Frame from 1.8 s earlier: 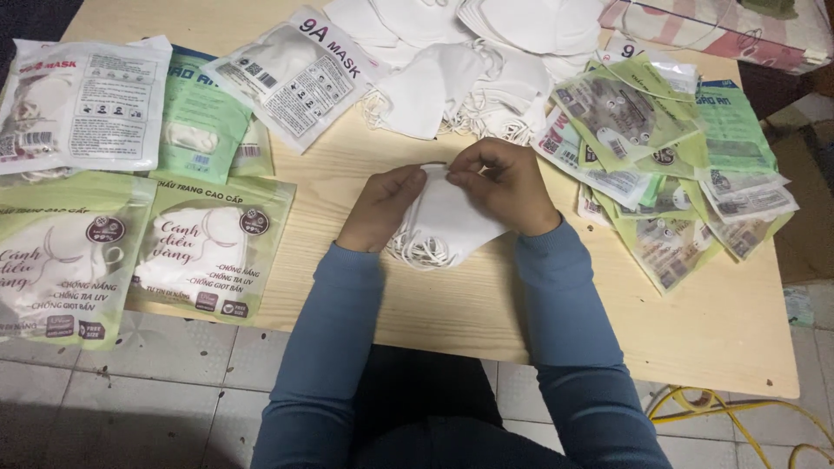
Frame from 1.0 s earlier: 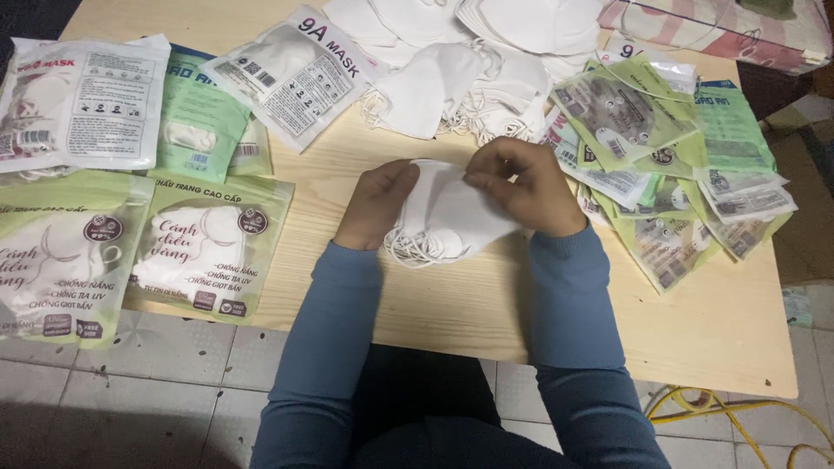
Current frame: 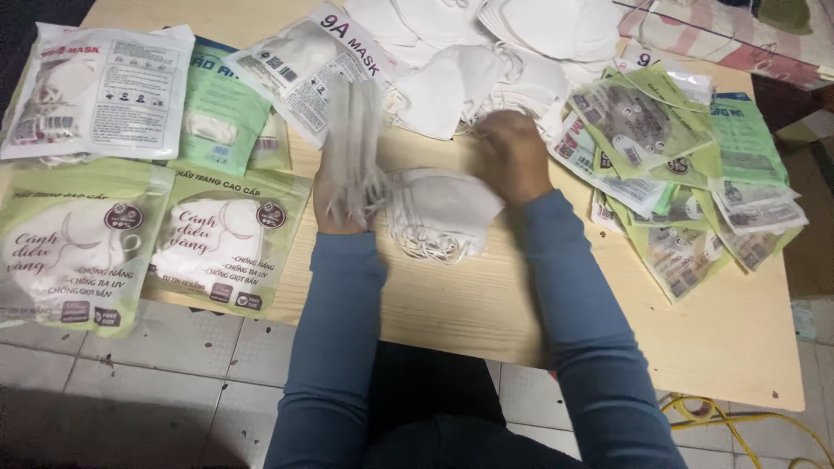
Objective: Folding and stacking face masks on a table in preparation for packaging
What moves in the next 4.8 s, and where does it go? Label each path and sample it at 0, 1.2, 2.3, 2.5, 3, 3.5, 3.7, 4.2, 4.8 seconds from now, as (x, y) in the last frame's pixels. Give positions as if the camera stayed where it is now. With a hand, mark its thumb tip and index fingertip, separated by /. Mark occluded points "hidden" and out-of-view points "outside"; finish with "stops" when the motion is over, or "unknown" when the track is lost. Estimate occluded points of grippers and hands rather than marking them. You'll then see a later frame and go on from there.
stack of white face masks: (353, 146) (440, 187) (443, 203) (445, 217) (454, 204) (454, 205) (452, 206) (448, 213) (448, 213)
white folded face mask: hidden (527, 186) (499, 210) (471, 217) hidden hidden hidden hidden hidden
white folded face mask: hidden hidden hidden hidden (518, 180) (522, 182) (539, 167) (470, 207) (463, 201)
left hand: (352, 129)/(365, 123) (408, 155)/(412, 137) (438, 173)/(448, 163) (442, 175)/(452, 166) (438, 170)/(441, 158) (437, 174)/(440, 163) (436, 173)/(439, 162) (433, 170)/(439, 160) (432, 166)/(438, 161)
right hand: (481, 135)/(479, 122) (524, 164)/(538, 143) (500, 193)/(510, 175) (471, 196)/(477, 185) (531, 173)/(540, 164) (541, 182)/(553, 166) (562, 158)/(577, 147) (485, 193)/(498, 172) (494, 173)/(502, 164)

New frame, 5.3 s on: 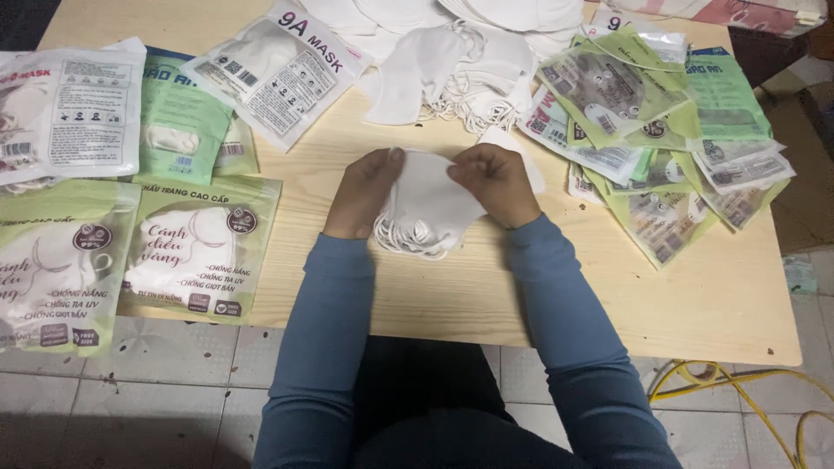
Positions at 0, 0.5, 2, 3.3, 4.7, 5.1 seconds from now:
stack of white face masks: (424, 203) (427, 194) (323, 131) (402, 179) (347, 131) (421, 132)
left hand: (399, 158)/(403, 154) (403, 171)/(401, 134) (291, 134)/(302, 128) (374, 148)/(384, 131) (294, 153)/(298, 142) (364, 115)/(374, 107)
right hand: (451, 172)/(454, 162) (504, 168)/(530, 147) (434, 133)/(426, 132) (392, 148)/(388, 101) (538, 134)/(542, 133) (493, 191)/(482, 157)

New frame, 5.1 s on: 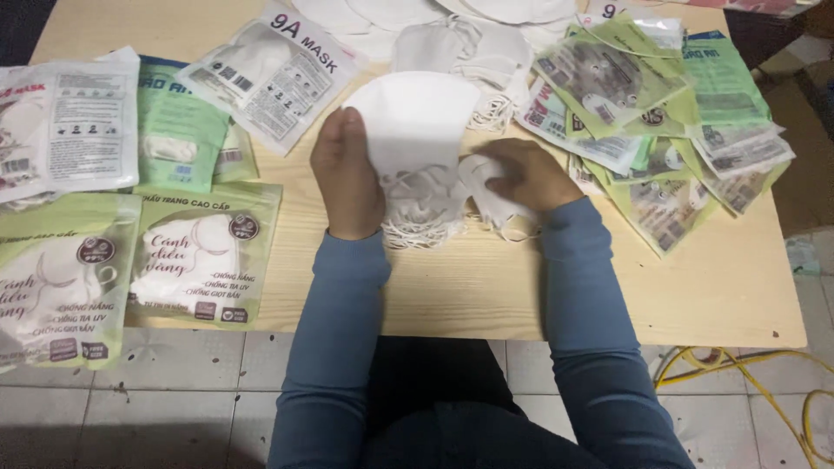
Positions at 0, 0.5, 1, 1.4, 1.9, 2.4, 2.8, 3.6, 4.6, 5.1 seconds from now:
stack of white face masks: (410, 126) (424, 177) (437, 184) (444, 205) (403, 173) (431, 183) (432, 186) (437, 195) (299, 154) (416, 180)
thick stack of white face masks: (424, 208) hidden hidden hidden hidden hidden hidden hidden (429, 202) (487, 112)
white folded face mask: (493, 190) (494, 196) (514, 210) (472, 205) hidden hidden hidden hidden hidden hidden
white folded face mask: hidden hidden hidden hidden (499, 187) (493, 191) (494, 192) (448, 191) hidden hidden
left hand: (352, 112)/(362, 103) (379, 148)/(388, 145) (401, 154)/(412, 146) (438, 169)/(448, 158) (358, 147)/(362, 138) (395, 153)/(400, 143) (395, 154)/(402, 144) (410, 157)/(421, 147) (282, 172)/(297, 148) (390, 153)/(392, 151)
right hand: (486, 182)/(475, 148) (490, 183)/(491, 164) (499, 180)/(510, 145) (453, 190)/(462, 167) (505, 153)/(496, 134) (481, 178)/(475, 165) (489, 171)/(487, 158) (448, 171)/(453, 153) (420, 206)/(424, 150) (472, 140)/(512, 84)

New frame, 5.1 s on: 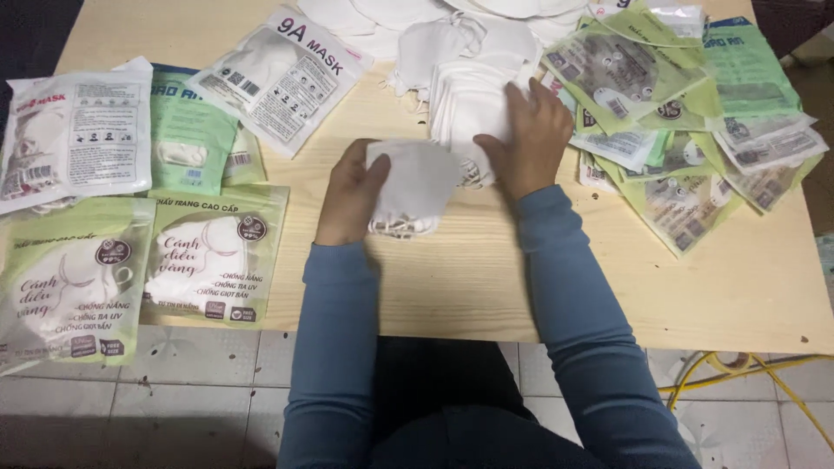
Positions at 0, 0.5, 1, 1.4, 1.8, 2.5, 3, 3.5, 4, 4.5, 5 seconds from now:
stack of white face masks: (413, 182) (422, 192) (412, 191) (422, 197) (413, 195) (427, 198) stops
white folded face mask: hidden (481, 136) (446, 183) (435, 193) (454, 190) (434, 195) hidden hidden hidden hidden hidden
white folded face mask: hidden hidden hidden hidden hidden hidden (483, 123) (494, 115) (432, 190) hidden hidden
left hand: (387, 156)/(389, 154) (400, 165)/(408, 150) (389, 159)/(398, 144) (394, 157)/(407, 146) (390, 158)/(397, 149) (412, 170)/(419, 159) (406, 169)/(411, 156) (402, 168)/(405, 155) (393, 155)/(405, 152) (405, 173)/(409, 158) (405, 172)/(407, 156)
right hand: (474, 141)/(513, 83) (498, 122)/(508, 118) (461, 157)/(468, 139) (441, 166)/(445, 152) (464, 161)/(470, 151) (447, 158)/(452, 158) (499, 138)/(517, 111) (534, 110)/(540, 111) (457, 167)/(458, 160) (492, 140)/(509, 116) (492, 139)/(510, 135)

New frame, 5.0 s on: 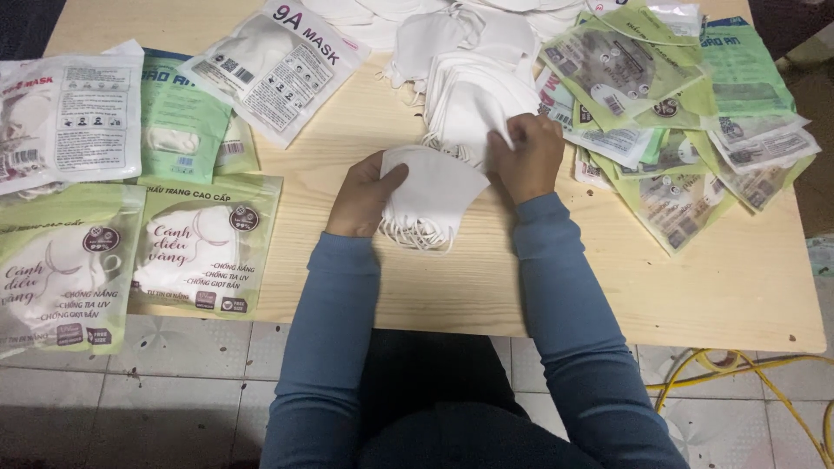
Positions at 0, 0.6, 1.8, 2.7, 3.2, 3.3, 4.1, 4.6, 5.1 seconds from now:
white folded face mask: (478, 120) (440, 177) hidden hidden hidden hidden hidden hidden hidden
white folded face mask: hidden hidden hidden (481, 112) (483, 110) (495, 103) (435, 165) (440, 166) (431, 173)
left hand: (406, 167)/(408, 151) (393, 154)/(397, 142) (401, 174)/(417, 160) (402, 160)/(407, 157) (402, 161)/(402, 158) (394, 157)/(397, 152) (388, 148)/(403, 147) (384, 150)/(397, 145) (391, 151)/(400, 145)
right hand: (493, 136)/(512, 131) (450, 180)/(450, 159) (519, 118)/(520, 114) (492, 129)/(508, 117) (506, 117)/(522, 116) (518, 113)/(527, 113) (458, 147)/(461, 140) (467, 137)/(466, 137) (485, 129)/(493, 119)

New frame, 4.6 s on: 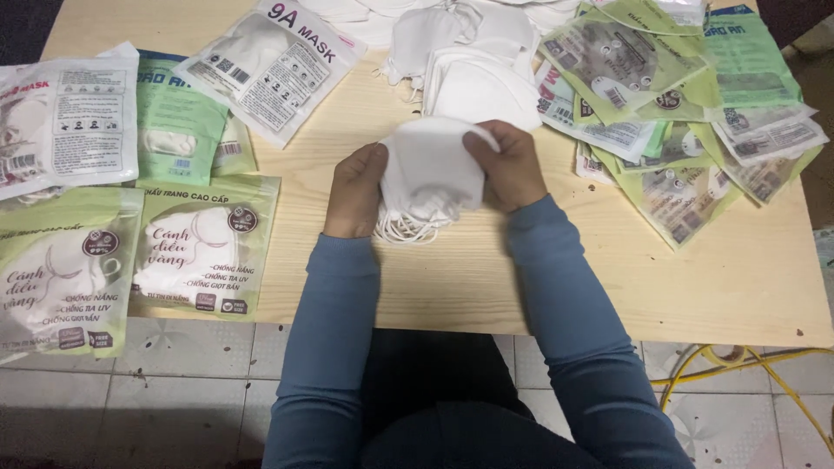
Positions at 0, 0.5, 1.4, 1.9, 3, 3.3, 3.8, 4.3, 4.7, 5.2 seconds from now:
stack of white face masks: (414, 198) (423, 181) (411, 191) (423, 181) (424, 184) (421, 189) (419, 192) (418, 193) (424, 186) (431, 187)
white folded face mask: hidden hidden (448, 155) (430, 172) hidden hidden hidden hidden hidden hidden
white folded face mask: hidden hidden hidden hidden (487, 115) (430, 168) (429, 171) (435, 169) (428, 176) hidden
left hand: (381, 148)/(394, 143) (388, 149)/(397, 143) (389, 152)/(398, 145) (393, 150)/(401, 144) (393, 154)/(404, 152) (386, 150)/(396, 145) (383, 152)/(392, 149) (382, 152)/(392, 148) (394, 151)/(398, 143) (397, 168)/(415, 165)
right hand: (464, 134)/(463, 133) (483, 125)/(490, 114) (479, 126)/(485, 122) (467, 134)/(469, 133) (523, 105)/(536, 93) (470, 138)/(474, 131) (471, 136)/(474, 134) (472, 136)/(478, 129) (461, 144)/(467, 140) (510, 132)/(540, 92)

